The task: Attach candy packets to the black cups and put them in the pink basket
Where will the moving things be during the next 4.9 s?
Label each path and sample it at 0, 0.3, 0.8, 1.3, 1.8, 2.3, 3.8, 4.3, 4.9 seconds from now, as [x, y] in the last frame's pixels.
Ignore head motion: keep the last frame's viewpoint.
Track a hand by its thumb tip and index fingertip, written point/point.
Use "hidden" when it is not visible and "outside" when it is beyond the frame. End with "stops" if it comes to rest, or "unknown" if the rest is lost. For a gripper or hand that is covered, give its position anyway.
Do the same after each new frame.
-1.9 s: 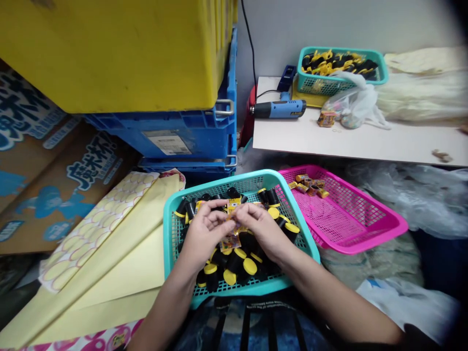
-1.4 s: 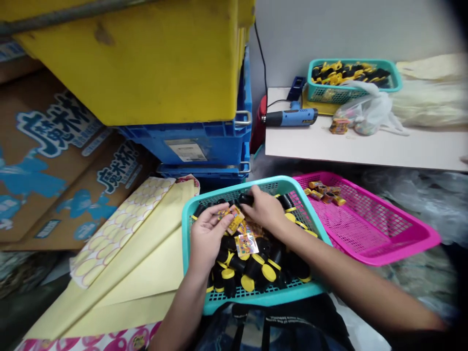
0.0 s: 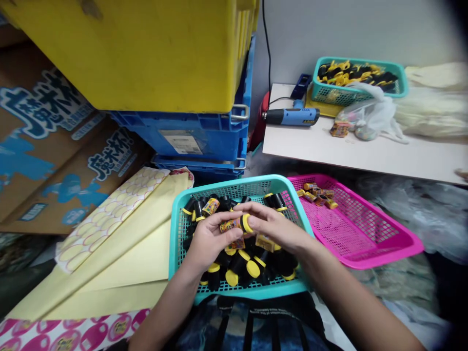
colorful candy packet sleeve: [230, 226] [229, 231] [220, 226] [189, 225] stops
black cup with yellow lid: [238, 224] [235, 230] [225, 226] [191, 226] stops
colorful candy packet sleeve: [265, 242] [265, 242] [265, 242] [262, 227] [251, 216] [240, 214] [239, 232] [237, 240] [236, 241]
black cup with yellow lid: hidden hidden hidden hidden hidden [266, 215] [245, 232] [242, 239] [243, 239]
left hand: [243, 230]/[240, 215] [246, 236]/[243, 221] [222, 229]/[226, 217] [233, 234]/[234, 225] [253, 227]/[244, 207] [236, 214]/[233, 209] [253, 238]/[248, 224] [253, 249]/[247, 233] [228, 237]/[230, 229]
right hand: [249, 217]/[238, 210] [241, 228]/[235, 221] [258, 208]/[257, 211] [263, 226]/[261, 230] [254, 217]/[258, 226] [273, 240]/[262, 229] [254, 224]/[242, 224] [254, 239]/[243, 230] [249, 255]/[240, 225]

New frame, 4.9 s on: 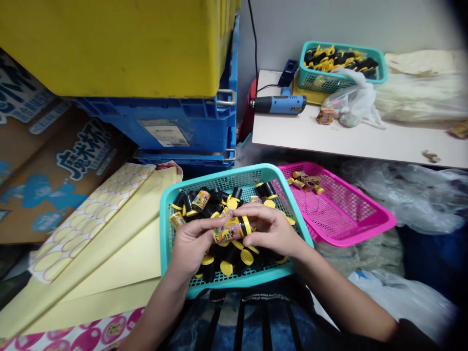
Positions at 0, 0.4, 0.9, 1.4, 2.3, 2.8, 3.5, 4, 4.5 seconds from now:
colorful candy packet sleeve: [227, 232] [227, 228] [213, 232] [185, 228] hidden hidden hidden hidden hidden
black cup with yellow lid: [235, 229] [232, 228] [218, 232] [187, 229] hidden hidden hidden hidden hidden
colorful candy packet sleeve: hidden hidden [237, 216] [226, 217] [228, 219] [228, 215] [222, 215] [228, 213] [225, 224]
black cup with yellow lid: hidden hidden hidden hidden hidden [251, 201] [239, 210] [236, 211] [229, 223]
left hand: [220, 229]/[222, 221] [244, 236]/[238, 219] [221, 233]/[217, 220] [189, 227]/[186, 218] [226, 219]/[224, 209] [220, 210]/[222, 206] [218, 206]/[221, 202] [227, 210]/[226, 203] [244, 232]/[237, 213]
right hand: [242, 244]/[231, 216] [245, 218]/[227, 205] [258, 195]/[239, 198] [230, 230]/[237, 229] [238, 196]/[232, 193] [260, 202]/[256, 192] [246, 211]/[245, 204] [241, 216]/[242, 206] [247, 213]/[225, 208]

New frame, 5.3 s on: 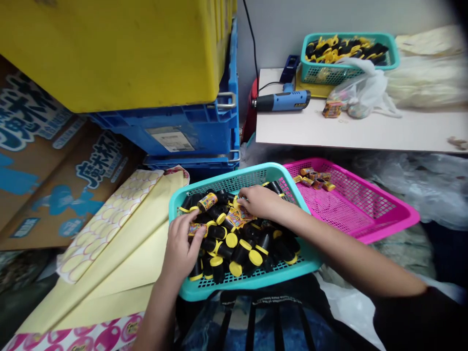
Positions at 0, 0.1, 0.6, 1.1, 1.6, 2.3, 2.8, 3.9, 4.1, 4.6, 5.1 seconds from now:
colorful candy packet sleeve: [196, 230] [196, 226] [194, 222] [192, 219] stops
black cup with yellow lid: [199, 230] [198, 227] [196, 223] [194, 219] stops
colorful candy packet sleeve: hidden hidden [234, 218] [252, 210] [234, 199] [237, 203] [235, 199] [240, 214] [237, 214] [238, 213] [237, 217]
black cup with yellow lid: hidden hidden hidden hidden hidden hidden [266, 194] [246, 212] [243, 213] stops
left hand: [200, 226]/[198, 213] [198, 223]/[195, 210] [222, 212]/[224, 209] [251, 204]/[249, 211] [231, 200]/[227, 204] [239, 205]/[229, 194] [231, 199]/[230, 197] [252, 220]/[245, 205] [251, 221]/[243, 207] [236, 214]/[240, 200] [238, 216]/[240, 204]
right hand: [239, 199]/[241, 202] [232, 196]/[234, 196] [245, 196]/[238, 188] [288, 191]/[281, 185] [256, 197]/[249, 198] [244, 200]/[246, 207] [269, 194]/[257, 180] [257, 201]/[241, 200] [252, 205]/[237, 205] [254, 205]/[242, 202] [253, 206]/[241, 210]

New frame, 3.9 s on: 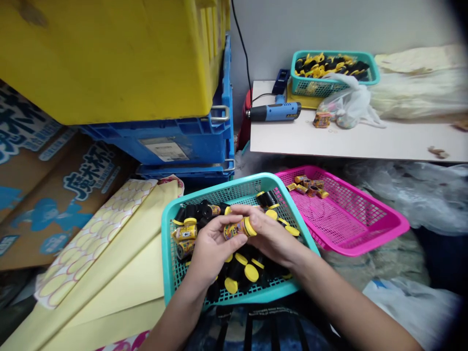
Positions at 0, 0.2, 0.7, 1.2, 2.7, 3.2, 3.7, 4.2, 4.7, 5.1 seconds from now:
colorful candy packet sleeve: [233, 230] [231, 230] [231, 229] [230, 233] [205, 279] stops
black cup with yellow lid: [240, 228] [237, 229] [235, 227] [236, 230] [207, 278] stops
colorful candy packet sleeve: hidden hidden hidden hidden [232, 227] [234, 213] [227, 208] [219, 202] [220, 202] [211, 211]
left hand: [246, 236]/[239, 220] [245, 236]/[238, 221] [229, 230]/[234, 213] [232, 231]/[234, 218] [227, 229]/[234, 224] [231, 214]/[228, 204] unknown
right hand: [251, 216]/[235, 214] [246, 219]/[231, 219] [248, 219]/[236, 215] [247, 220]/[235, 223] [233, 221]/[242, 218] [236, 209]/[232, 210] unknown

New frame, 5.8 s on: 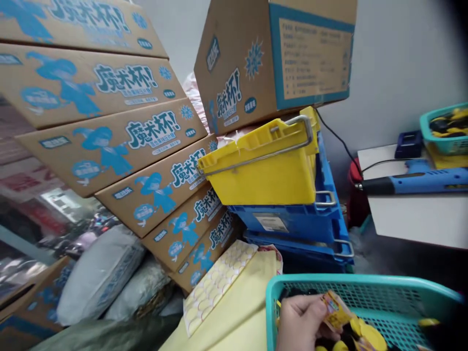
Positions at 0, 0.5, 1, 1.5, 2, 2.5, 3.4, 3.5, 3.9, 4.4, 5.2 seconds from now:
colorful candy packet sleeve: [336, 310] [375, 347] [369, 343] outside outside outside stops
black cup with yellow lid: hidden [417, 336] [388, 347] outside outside outside stops
colorful candy packet sleeve: hidden hidden hidden hidden hidden outside [344, 301] [327, 293] [341, 303] [345, 324] [357, 338]
left hand: [323, 300]/[335, 302] [365, 338]/[362, 328] [367, 343]/[358, 323] outside/[374, 342] outside outside [334, 311]/[334, 316] [323, 306]/[320, 308] [343, 319]/[336, 310] [335, 315]/[330, 309] [343, 329]/[342, 320]

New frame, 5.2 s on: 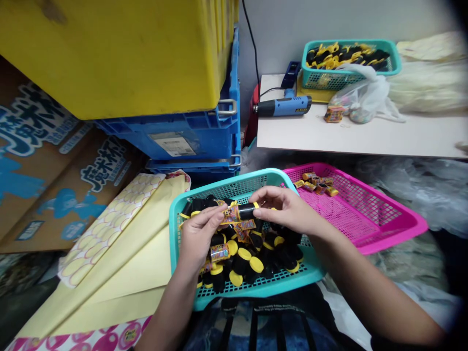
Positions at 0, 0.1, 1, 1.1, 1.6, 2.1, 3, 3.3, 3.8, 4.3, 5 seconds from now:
colorful candy packet sleeve: [230, 214] [234, 214] [228, 227] [229, 230] [228, 231] [226, 235] [232, 249] [227, 239] [208, 241] [199, 248] hidden
black cup with yellow lid: [246, 211] [244, 211] [232, 225] [234, 227] [234, 231] [232, 234] [237, 248] [232, 239] [214, 241] [202, 248] hidden
colorful candy packet sleeve: hidden hidden hidden hidden hidden hidden hidden hidden hidden [247, 219] [221, 212]
left hand: [223, 212]/[224, 207] [230, 216]/[229, 207] [226, 228]/[233, 209] [228, 227]/[232, 212] [223, 233]/[237, 217] [246, 241]/[239, 224] [228, 245]/[233, 235] [239, 251]/[236, 230] [218, 245]/[218, 232] [204, 252]/[209, 242] [218, 209]/[214, 206]
right hand: [252, 214]/[250, 205] [249, 217]/[245, 204] [243, 217]/[229, 212] [245, 216]/[228, 215] [244, 225]/[231, 220] [242, 233]/[235, 224] [254, 250]/[235, 231] [246, 245]/[236, 227] [246, 211]/[240, 210] [249, 213]/[254, 213] [251, 215]/[247, 207]

